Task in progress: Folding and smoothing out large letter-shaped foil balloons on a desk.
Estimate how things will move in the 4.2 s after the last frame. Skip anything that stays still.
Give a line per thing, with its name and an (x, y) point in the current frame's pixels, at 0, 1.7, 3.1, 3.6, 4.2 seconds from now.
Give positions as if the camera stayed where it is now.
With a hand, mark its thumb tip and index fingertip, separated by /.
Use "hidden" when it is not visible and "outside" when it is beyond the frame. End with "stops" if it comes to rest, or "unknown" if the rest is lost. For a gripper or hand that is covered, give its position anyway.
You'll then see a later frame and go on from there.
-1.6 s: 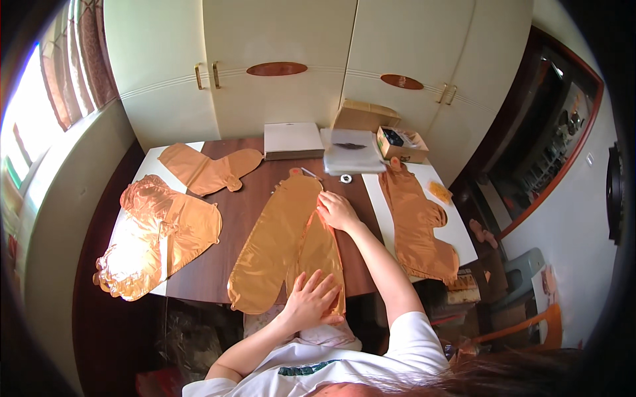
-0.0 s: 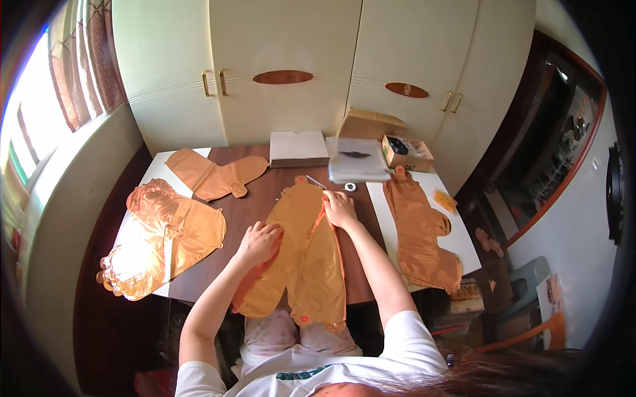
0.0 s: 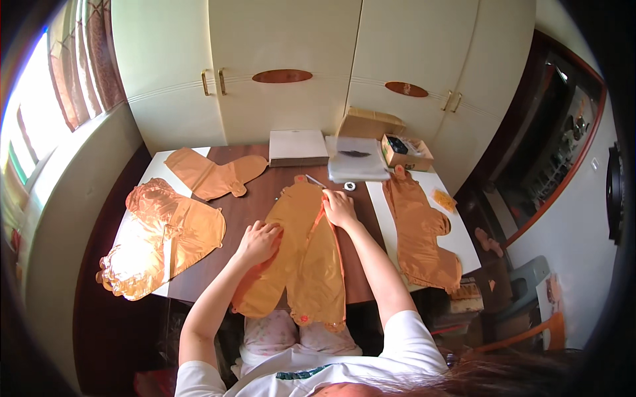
copper foil letter balloon with two long legs: (296, 250) (298, 253) (312, 251) stops
left hand: (278, 243)/(280, 230) (258, 298)/(257, 296) (293, 244)/(289, 219) (294, 241)/(288, 213) (297, 245)/(294, 212)
right hand: (324, 202)/(325, 191) (318, 268)/(315, 247) (325, 273)/(326, 271) stops

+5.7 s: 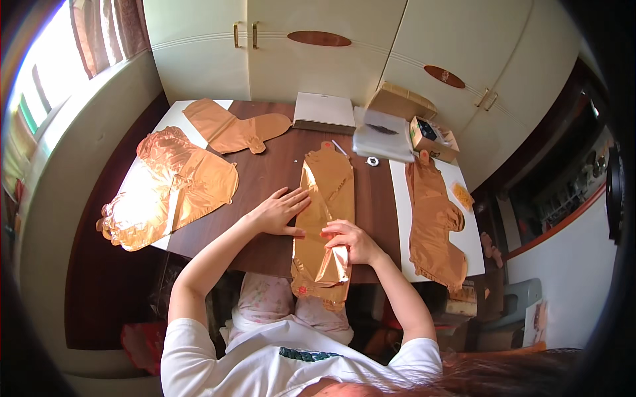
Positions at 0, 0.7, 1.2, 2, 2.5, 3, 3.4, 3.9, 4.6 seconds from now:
left hand: (303, 235)/(308, 196) (299, 246)/(308, 199) (297, 252)/(308, 200) stops
right hand: (332, 250)/(329, 245) (332, 251)/(335, 245) (331, 250)/(334, 245) (365, 277)/(349, 275) (344, 296)/(338, 302) (346, 294)/(342, 303) (348, 294)/(346, 303) (348, 295)/(346, 302) (312, 254)/(301, 242)

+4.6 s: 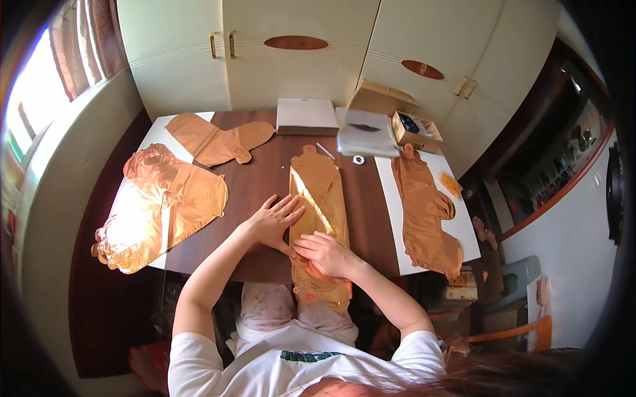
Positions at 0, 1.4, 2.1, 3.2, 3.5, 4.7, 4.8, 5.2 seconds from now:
left hand: (293, 257)/(302, 205) (297, 236)/(301, 203) (291, 257)/(300, 204) (299, 199)/(288, 167) (315, 224)/(311, 192) (295, 249)/(303, 200) stops
right hand: (308, 257)/(296, 246) (323, 241)/(314, 235) (324, 239)/(314, 235) (325, 239)/(315, 234) (325, 240)/(316, 235) (326, 242)/(314, 238) (326, 242)/(314, 238) (305, 264)/(294, 255)

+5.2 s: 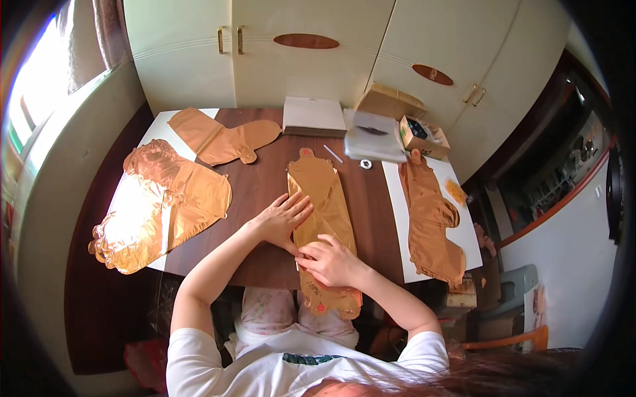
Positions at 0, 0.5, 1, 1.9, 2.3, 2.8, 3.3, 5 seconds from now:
left hand: (299, 255)/(310, 204) (298, 241)/(301, 192) (297, 216)/(298, 190) (304, 238)/(304, 199) (305, 243)/(308, 203) (306, 247)/(311, 205) (310, 255)/(322, 218) (309, 249)/(319, 216)
right hand: (310, 270)/(299, 260) (312, 274)/(300, 263) (302, 263)/(292, 251) (326, 222)/(320, 205) (326, 222)/(321, 204) (323, 222)/(320, 203) (325, 221)/(319, 205) (333, 260)/(329, 238)

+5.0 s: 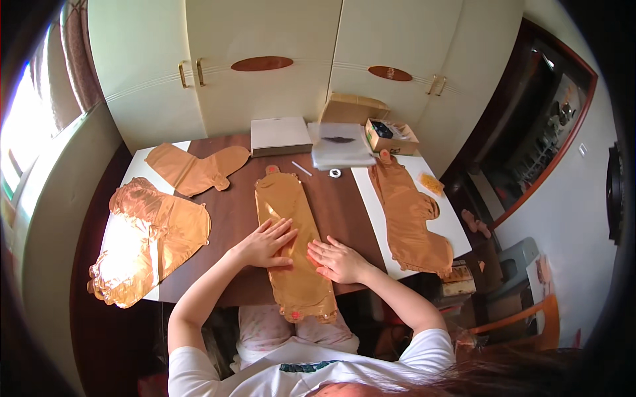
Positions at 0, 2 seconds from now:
left hand: (292, 263)/(296, 230) (312, 222)/(301, 181)
right hand: (317, 271)/(310, 250) (323, 256)/(313, 239)

